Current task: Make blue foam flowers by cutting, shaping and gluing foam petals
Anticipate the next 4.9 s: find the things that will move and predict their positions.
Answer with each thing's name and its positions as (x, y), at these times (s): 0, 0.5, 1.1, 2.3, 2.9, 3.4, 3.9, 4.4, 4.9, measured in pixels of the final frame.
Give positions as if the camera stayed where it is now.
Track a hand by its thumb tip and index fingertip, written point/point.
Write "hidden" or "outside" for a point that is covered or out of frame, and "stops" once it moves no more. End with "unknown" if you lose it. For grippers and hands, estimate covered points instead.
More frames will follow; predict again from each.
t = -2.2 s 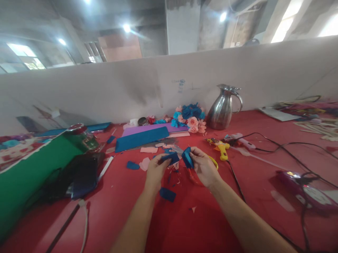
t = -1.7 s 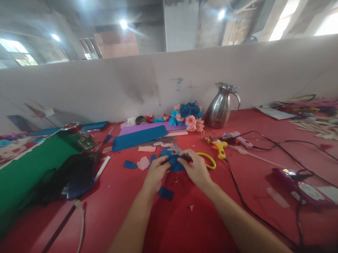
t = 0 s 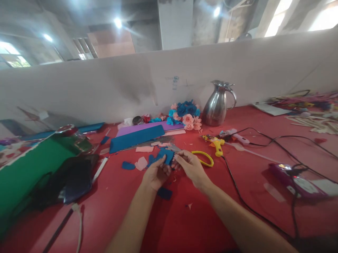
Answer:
folded blue foam piece: (169, 157) (168, 157) (168, 158) (170, 159) (173, 159) (172, 159) (171, 161) (170, 164) (169, 163)
left hand: (166, 156)/(163, 159) (167, 157)/(166, 158) (167, 158)/(168, 159) (169, 157)/(168, 155) (172, 159)/(175, 159) (174, 161)/(174, 157) (170, 156)/(172, 155) (166, 154)/(167, 160) (159, 150)/(167, 153)
right hand: (175, 156)/(176, 160) (172, 161)/(173, 160) (171, 161)/(172, 161) (174, 164)/(175, 166) (177, 162)/(179, 164) (175, 162)/(176, 164) (176, 163)/(180, 165) (176, 166)/(181, 168) (177, 165)/(181, 165)

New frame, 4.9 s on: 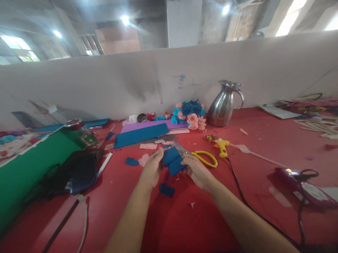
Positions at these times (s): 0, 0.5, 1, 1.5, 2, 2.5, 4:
folded blue foam piece: (173, 161) (176, 164) (177, 160) (176, 160) (174, 160) (175, 159) (164, 150)
left hand: (164, 147)/(171, 150) (172, 158)/(173, 148) (179, 165)/(178, 157) (172, 157)/(172, 157) (169, 152)/(169, 155) (177, 161)/(175, 158) (158, 153)/(158, 154)
right hand: (181, 163)/(185, 164) (179, 160)/(175, 159) (181, 160)/(180, 160) (180, 161)/(184, 163) (179, 163)/(182, 165) (181, 161)/(180, 161) (197, 162)/(194, 155)

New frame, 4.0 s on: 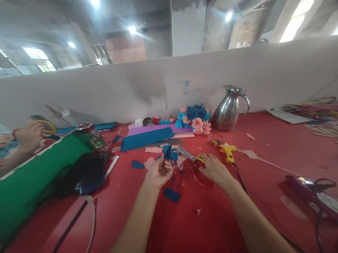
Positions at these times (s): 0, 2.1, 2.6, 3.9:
folded blue foam piece: (170, 153) (150, 148) (155, 150) (157, 151)
scissors with yellow and red handles: (198, 160) hidden (181, 170) (182, 170)
left hand: (164, 157)/(164, 157) (147, 153)/(146, 154) (156, 151)/(154, 155) (156, 152)/(154, 158)

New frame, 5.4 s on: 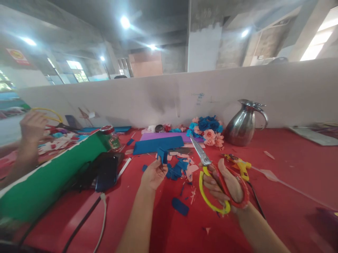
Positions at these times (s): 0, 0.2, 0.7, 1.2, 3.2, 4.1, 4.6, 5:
folded blue foam piece: (163, 155) (161, 156) (161, 156) (161, 156) (161, 155) (169, 160) stops
scissors with yellow and red handles: (209, 169) (201, 178) (192, 187) (191, 188) hidden (195, 184) stops
left hand: (162, 160)/(160, 159) (162, 162)/(161, 158) (162, 163)/(159, 162) (162, 163)/(160, 161) (160, 162)/(158, 160) (167, 160)/(165, 163) stops
right hand: (217, 160)/(210, 175) (213, 165)/(199, 180) (203, 177)/(192, 202) (200, 178)/(189, 196) unknown

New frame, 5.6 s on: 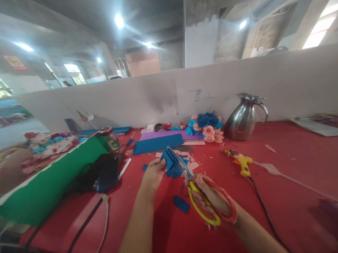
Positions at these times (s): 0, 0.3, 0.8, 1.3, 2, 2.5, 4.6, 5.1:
folded blue foam piece: (168, 158) (163, 157) (160, 156) (159, 156) (160, 156) stops
scissors with yellow and red handles: (193, 181) (201, 173) (197, 175) (190, 186) (191, 185) (190, 185) (193, 185) (193, 182)
left hand: (168, 160)/(167, 161) (164, 161)/(162, 160) (163, 164)/(161, 158) (162, 163)/(160, 158) (162, 163)/(158, 161) (161, 162)/(156, 163) (160, 159)/(157, 161) (161, 157)/(157, 161)
right hand: (196, 175)/(187, 186) (204, 165)/(195, 179) (201, 172)/(190, 177) (197, 188)/(186, 192) (199, 190)/(187, 193) (196, 185)/(187, 193) (199, 187)/(193, 201) (200, 182)/(192, 196)

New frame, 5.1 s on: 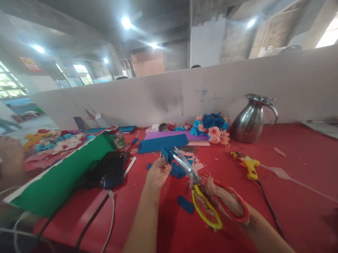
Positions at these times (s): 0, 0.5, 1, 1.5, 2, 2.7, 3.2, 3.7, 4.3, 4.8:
folded blue foam piece: (167, 154) (176, 158) (187, 162) (195, 168) (195, 167) (191, 164) (194, 167) (197, 167) (195, 169) (190, 165)
scissors with yellow and red handles: (199, 183) (216, 166) (221, 170) stops
left hand: (166, 157)/(163, 160) (175, 157)/(173, 160) (185, 162)/(184, 163) (195, 170)/(195, 170) (196, 169)/(195, 167) (187, 162)/(185, 159) (194, 166)/(192, 165) (199, 170)/(196, 166) (199, 168)/(197, 169) (192, 167)/(190, 166)
right hand: (207, 183)/(198, 197) (211, 170)/(211, 165) (210, 168)/(208, 165) (202, 167)/(198, 171) (200, 174)/(197, 171) (203, 173)/(199, 167) (200, 171)/(198, 170) (201, 169)/(203, 172) (201, 173)/(200, 171) (196, 183)/(187, 175)

